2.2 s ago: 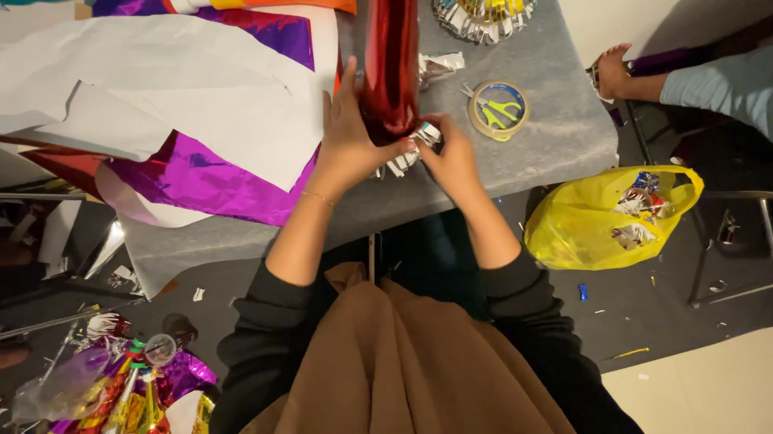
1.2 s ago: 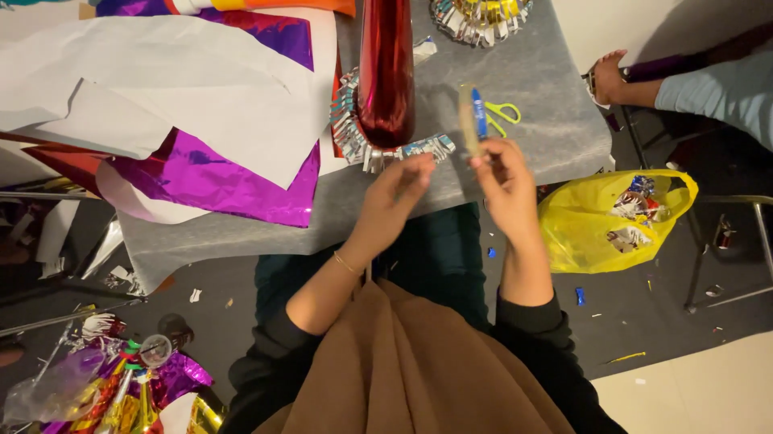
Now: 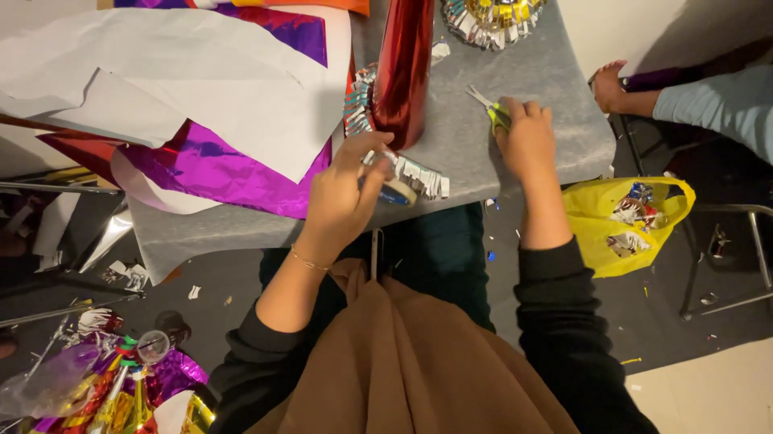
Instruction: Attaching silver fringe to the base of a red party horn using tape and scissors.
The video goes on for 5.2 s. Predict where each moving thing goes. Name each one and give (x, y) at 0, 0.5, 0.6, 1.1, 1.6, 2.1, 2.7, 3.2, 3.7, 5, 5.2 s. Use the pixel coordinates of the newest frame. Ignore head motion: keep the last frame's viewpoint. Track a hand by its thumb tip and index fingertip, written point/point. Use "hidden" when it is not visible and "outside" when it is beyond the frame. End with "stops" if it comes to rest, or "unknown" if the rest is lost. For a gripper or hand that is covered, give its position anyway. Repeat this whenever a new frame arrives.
silver foil fringe strip: (393, 163) (392, 157) (391, 158) (389, 153) (368, 140) (358, 132) (376, 157) (359, 139) (403, 167) (397, 165) (379, 155)
roll of clear tape: (396, 190) (402, 187) (401, 191) (390, 187) (392, 185) (399, 181) (513, 119) stops
lime-green handled scissors: (492, 108) (449, 175) (442, 176) (484, 140) (500, 116) stops
left hand: (389, 158)/(382, 148) (401, 177)/(388, 177) (410, 174)/(397, 137) (391, 167)/(384, 129) (382, 176)/(375, 166) (387, 175)/(337, 141) (399, 202)/(375, 166) (425, 212)/(422, 164) (427, 179)/(424, 153) (402, 137)/(359, 84) (412, 164)/(343, 98)
right hand: (496, 133)/(507, 103) (470, 197)/(453, 156) (465, 203)/(443, 156) (489, 159)/(488, 127) (392, 192)/(392, 189) (402, 213)/(402, 205) (430, 168)/(435, 134) (475, 162)/(475, 161) (453, 175)/(454, 172) (434, 153)/(434, 145) (435, 144)/(433, 132)

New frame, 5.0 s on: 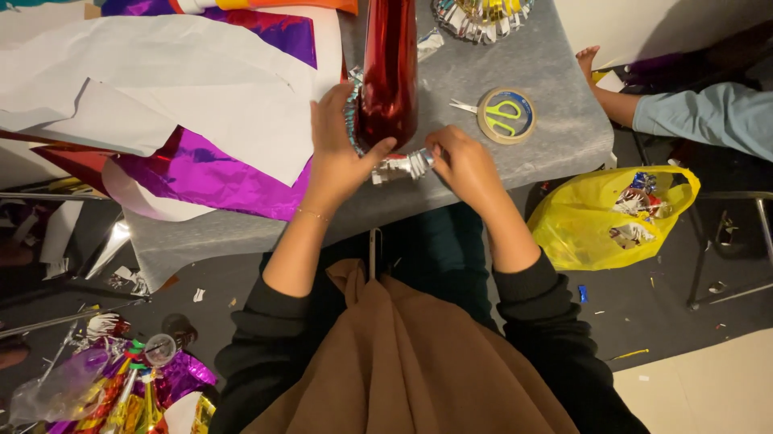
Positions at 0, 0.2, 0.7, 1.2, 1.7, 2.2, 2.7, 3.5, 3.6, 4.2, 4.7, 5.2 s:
silver foil fringe strip: (393, 166) (375, 156) (389, 150) (406, 142) (405, 142) (402, 148) (364, 185) stops
left hand: (395, 139)/(349, 87) (406, 166)/(334, 102) (401, 165)/(361, 94) (417, 129)/(371, 86) (414, 127)/(369, 86) (413, 131)/(366, 85) (373, 204)/(344, 177) (370, 285)/(361, 281) (384, 323)/(385, 307) (368, 314)/(365, 311) (368, 281)/(380, 278) (384, 245)/(389, 231)
right hand: (429, 155)/(428, 146) (429, 145)/(427, 132) (433, 135)/(428, 113) (432, 124)/(428, 107) (432, 124)/(424, 106) (458, 112)/(443, 91) (391, 274)/(386, 267) (396, 246)/(401, 242) (405, 253)/(410, 251) (429, 299)/(436, 301) (426, 285)/(432, 288) (454, 232)/(454, 229)

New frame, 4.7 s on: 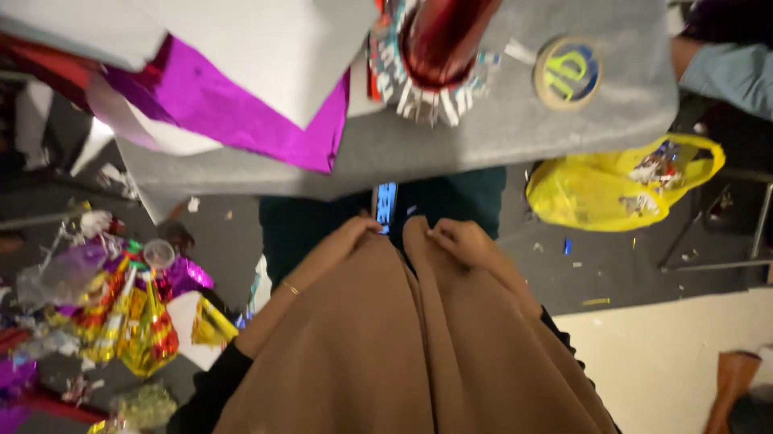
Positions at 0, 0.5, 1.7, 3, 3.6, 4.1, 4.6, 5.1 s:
silver foil fringe strip: (417, 102) (417, 102) (445, 78) (475, 87) (470, 93) (460, 105) stops
left hand: (373, 233)/(386, 229) (397, 198)/(406, 182) (443, 92)/(409, 28) (458, 98)/outside (483, 138)/(491, 114) (464, 135)/(450, 94) (442, 127)/(429, 99) (458, 137)/(449, 114)
right hand: (432, 236)/(437, 240) (482, 192)/(481, 186) (520, 19)/outside (508, 107)/(536, 66) (473, 143)/(486, 113) (458, 152)/(459, 118) (466, 164)/(457, 139) (443, 175)/(446, 144)

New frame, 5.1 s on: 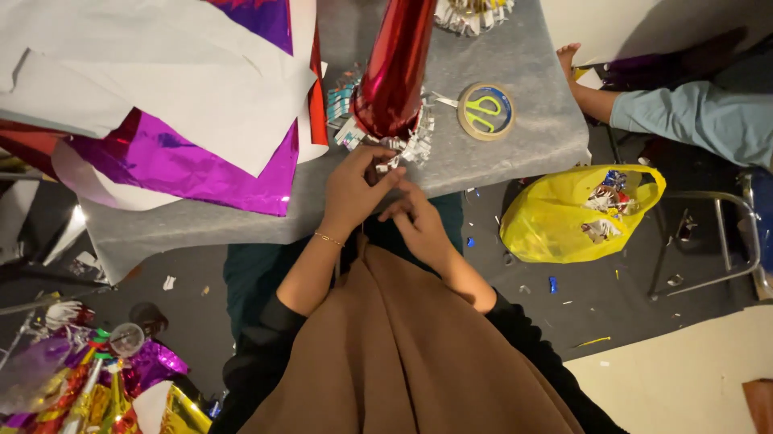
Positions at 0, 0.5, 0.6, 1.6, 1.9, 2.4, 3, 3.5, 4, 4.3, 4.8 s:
roll of clear tape: (486, 111) (486, 109) (486, 108) (496, 69) stops
lime-green handled scissors: (473, 108) (473, 108) (473, 108) (464, 133) (470, 135) (427, 205) (432, 188) (424, 195) (424, 201) (421, 206) (410, 205)
left hand: (403, 174)/(393, 156) (390, 166)/(387, 155) (388, 167)/(387, 156) (398, 173)/(388, 163) (388, 166)/(389, 158) (394, 168)/(387, 156) (393, 171)/(387, 157) (384, 167)/(384, 157) (384, 165)/(383, 156) (398, 182)/(386, 157) (405, 183)/(386, 155)
right hand: (398, 209)/(395, 181) (477, 146)/(486, 124) (480, 141)/(483, 126) (477, 147)/(484, 128) (482, 151)/(487, 132) (440, 203)/(419, 208) (428, 196)/(430, 189) (430, 187)/(438, 222) (436, 198)/(427, 218) (433, 207)/(415, 205) (412, 212)/(411, 200)

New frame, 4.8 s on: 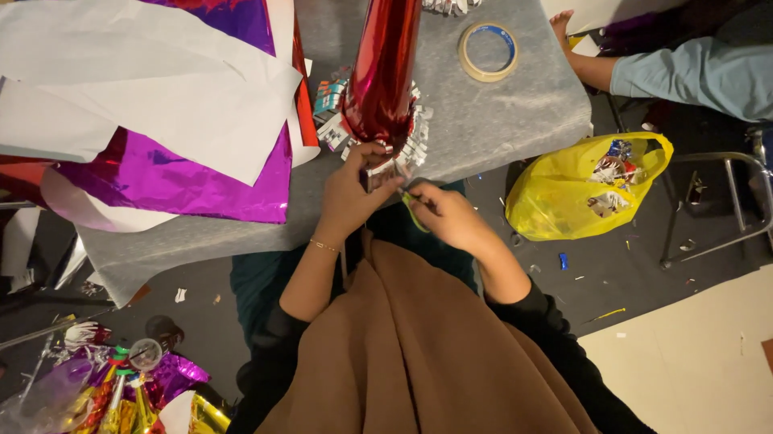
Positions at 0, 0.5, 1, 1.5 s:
left hand: (403, 181)/(381, 154) (387, 171)/(376, 154) (382, 169)/(378, 160) (380, 169)/(374, 159)
right hand: (413, 209)/(412, 197) (433, 212)/(422, 198) (432, 214)/(407, 192) (424, 207)/(407, 203)

